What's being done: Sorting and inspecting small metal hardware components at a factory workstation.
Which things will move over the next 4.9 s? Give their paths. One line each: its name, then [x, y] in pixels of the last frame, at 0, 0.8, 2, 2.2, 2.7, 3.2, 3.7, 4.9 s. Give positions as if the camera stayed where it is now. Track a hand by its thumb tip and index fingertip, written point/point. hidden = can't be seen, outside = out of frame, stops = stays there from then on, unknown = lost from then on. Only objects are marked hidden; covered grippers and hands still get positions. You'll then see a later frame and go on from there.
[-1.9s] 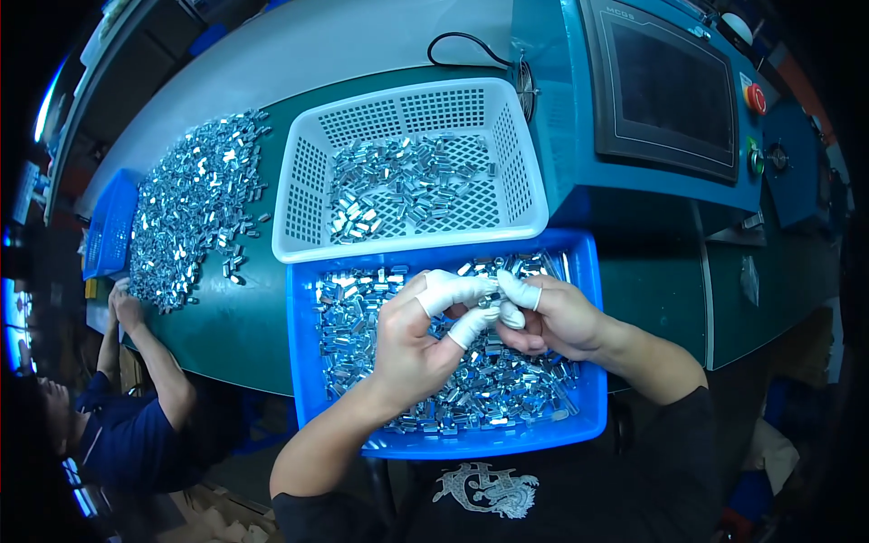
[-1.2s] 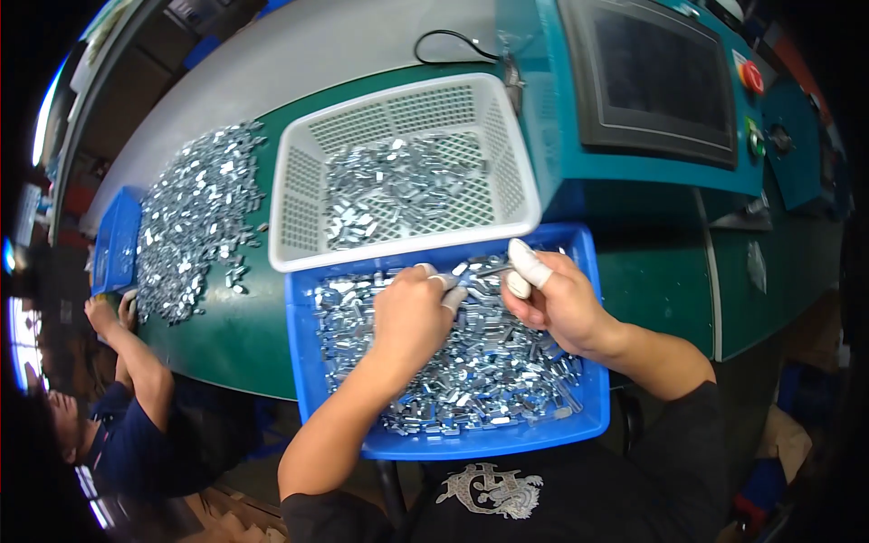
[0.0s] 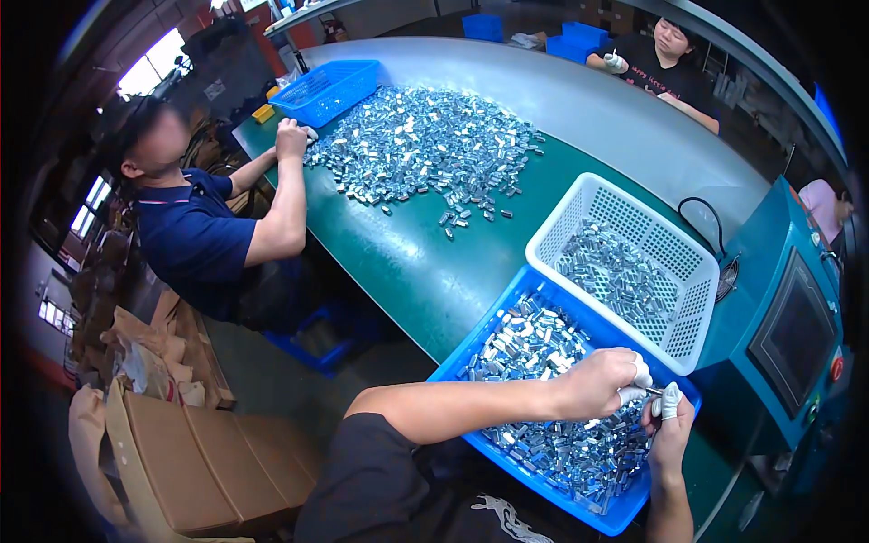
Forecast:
thin metal gauge rod: [654, 391] hidden [662, 375] [653, 373] [667, 384] [665, 386] [653, 393] [656, 396]
small silver metal sleeve: hidden hidden hidden hidden hidden [649, 367] [641, 385] hidden
left hand: [639, 393]/[643, 383] [652, 398]/[652, 386] [630, 328]/[641, 314] [619, 363]/[627, 355] [611, 374]/[621, 367] [646, 379]/[648, 370] [642, 393]/[640, 385] [646, 395]/[632, 391]
right hand: [673, 386]/[654, 411] [674, 388]/[649, 413] [683, 375]/[660, 402] [680, 377]/[654, 401] [691, 377]/[669, 406] [692, 382]/[667, 406] [674, 388]/[652, 408] [672, 388]/[650, 418]

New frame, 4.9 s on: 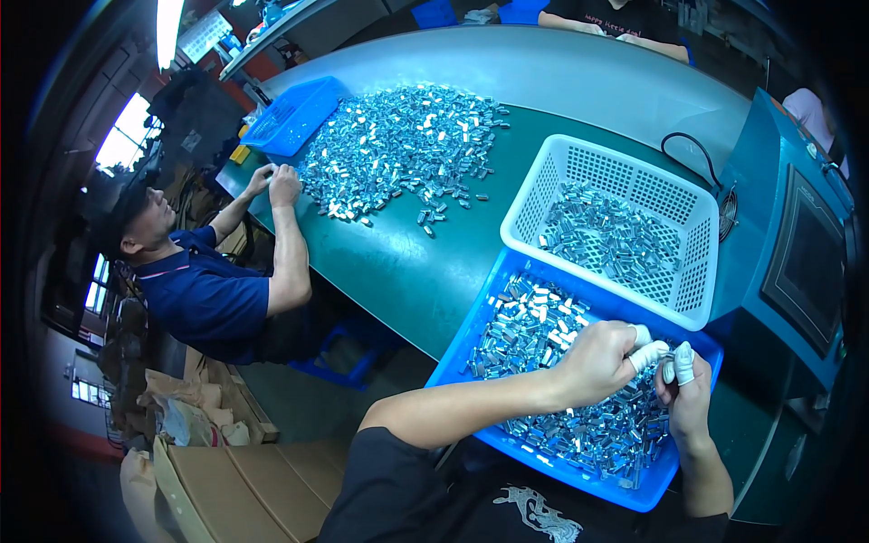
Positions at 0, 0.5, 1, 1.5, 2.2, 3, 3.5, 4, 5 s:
thin metal gauge rod: [669, 354] [665, 345] [661, 335] [658, 341] [655, 352] [652, 359] [658, 351] [660, 347] [664, 340]
small silver metal sleeve: hidden hidden hidden hidden [639, 348] [643, 360] [649, 349] [647, 365] hidden
left hand: [656, 356]/[641, 354] [651, 371]/[663, 352] [623, 280]/[622, 263] [618, 339]/[617, 326] [636, 362]/[643, 347] [637, 364]/[649, 351] [644, 365]/[650, 337] [648, 373]/[662, 354] [630, 357]/[628, 340]
right hand: [685, 343]/[667, 379] [665, 344]/[648, 383] [683, 327]/[670, 362] [680, 333]/[664, 368] [674, 343]/[655, 377] [662, 345]/[650, 388] [675, 335]/[654, 369] [657, 350]/[636, 384] [686, 332]/[669, 363]

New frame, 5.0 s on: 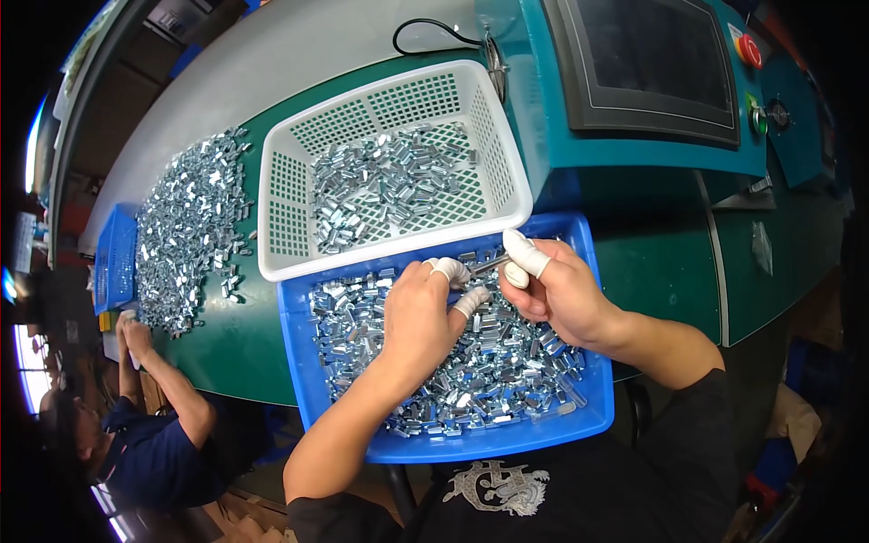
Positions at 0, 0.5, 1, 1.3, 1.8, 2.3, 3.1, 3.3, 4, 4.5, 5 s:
thin metal gauge rod: [489, 265] [487, 268] [483, 281] [483, 282] hidden hidden [484, 280] [488, 278] [481, 275] [477, 291] [483, 293]
small silver metal sleeve: hidden [460, 277] [467, 290] [465, 293] [479, 292] [481, 288] hidden hidden hidden hidden hidden
small silver metal sleeve: hidden hidden hidden hidden hidden hidden hidden hidden [444, 276] [454, 300] [472, 301]
left hand: [477, 293]/[462, 278] [463, 292]/[457, 270] [468, 305]/[461, 288] [474, 302]/[462, 282] [486, 303]/[476, 276] [464, 291]/[465, 268] [475, 308]/[457, 287] [469, 303]/[457, 288] [438, 297]/[438, 268] [457, 312]/[451, 296] [474, 318]/[459, 301]
right hand: [513, 237]/[514, 284] [508, 241]/[517, 290] [491, 265]/[506, 308] [495, 257]/[504, 304] [488, 265]/[509, 315] [495, 258]/[522, 312] [501, 252]/[516, 306] [505, 250]/[519, 304] [502, 251]/[516, 302] [494, 274]/[502, 307] [485, 278]/[502, 318]

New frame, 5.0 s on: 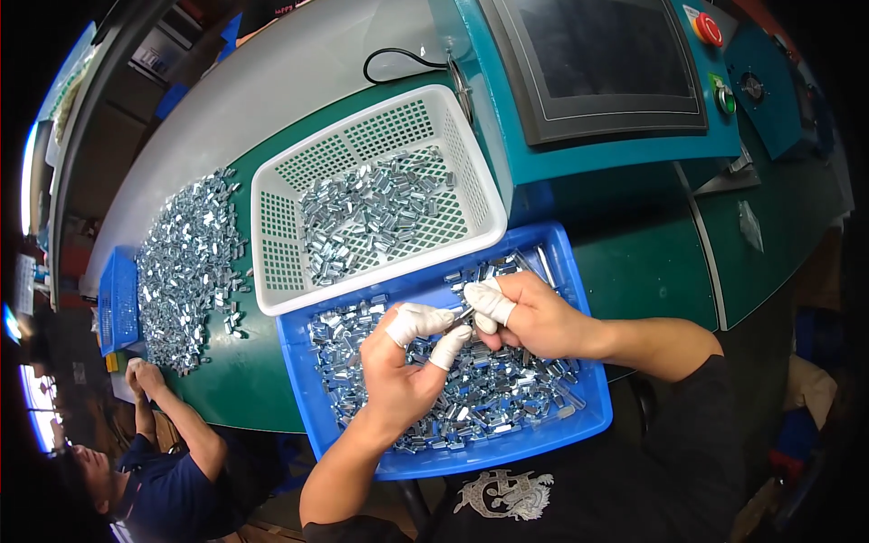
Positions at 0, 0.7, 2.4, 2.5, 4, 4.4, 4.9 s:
thin metal gauge rod: [468, 311] hidden [489, 276] [489, 275] hidden [469, 285] [469, 292]
left hand: [463, 335]/[446, 320] [466, 329]/[453, 307] [449, 295]/[446, 279] [457, 297]/[455, 278] [446, 313]/[450, 322] [430, 309]/[424, 299] [453, 326]/[431, 305]
right hand: [469, 296]/[489, 332] [473, 285]/[502, 333] [503, 251]/[512, 298] [502, 250]/[513, 297] [477, 290]/[494, 330] [487, 262]/[498, 311] [487, 268]/[498, 312]

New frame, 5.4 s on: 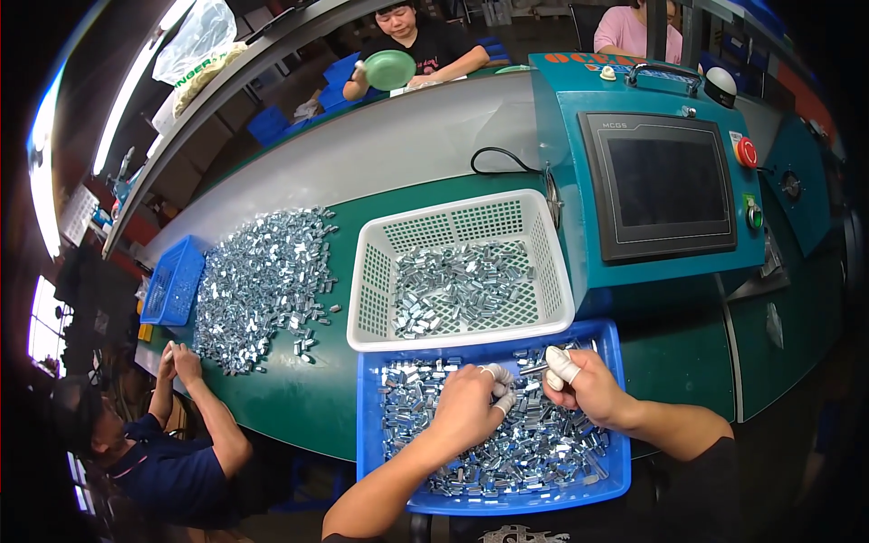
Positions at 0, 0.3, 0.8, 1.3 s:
thin metal gauge rod: [534, 368] [538, 355] [533, 367] [529, 386]
small silver metal sleeve: hidden [513, 362] [514, 371] [519, 391]
left hand: [512, 397]/[505, 382] [507, 373]/[505, 353] [509, 382]/[515, 361] [521, 401]/[526, 379]
right hand: [552, 351]/[555, 387] [556, 336]/[559, 376] [552, 350]/[557, 388] [536, 380]/[543, 402]

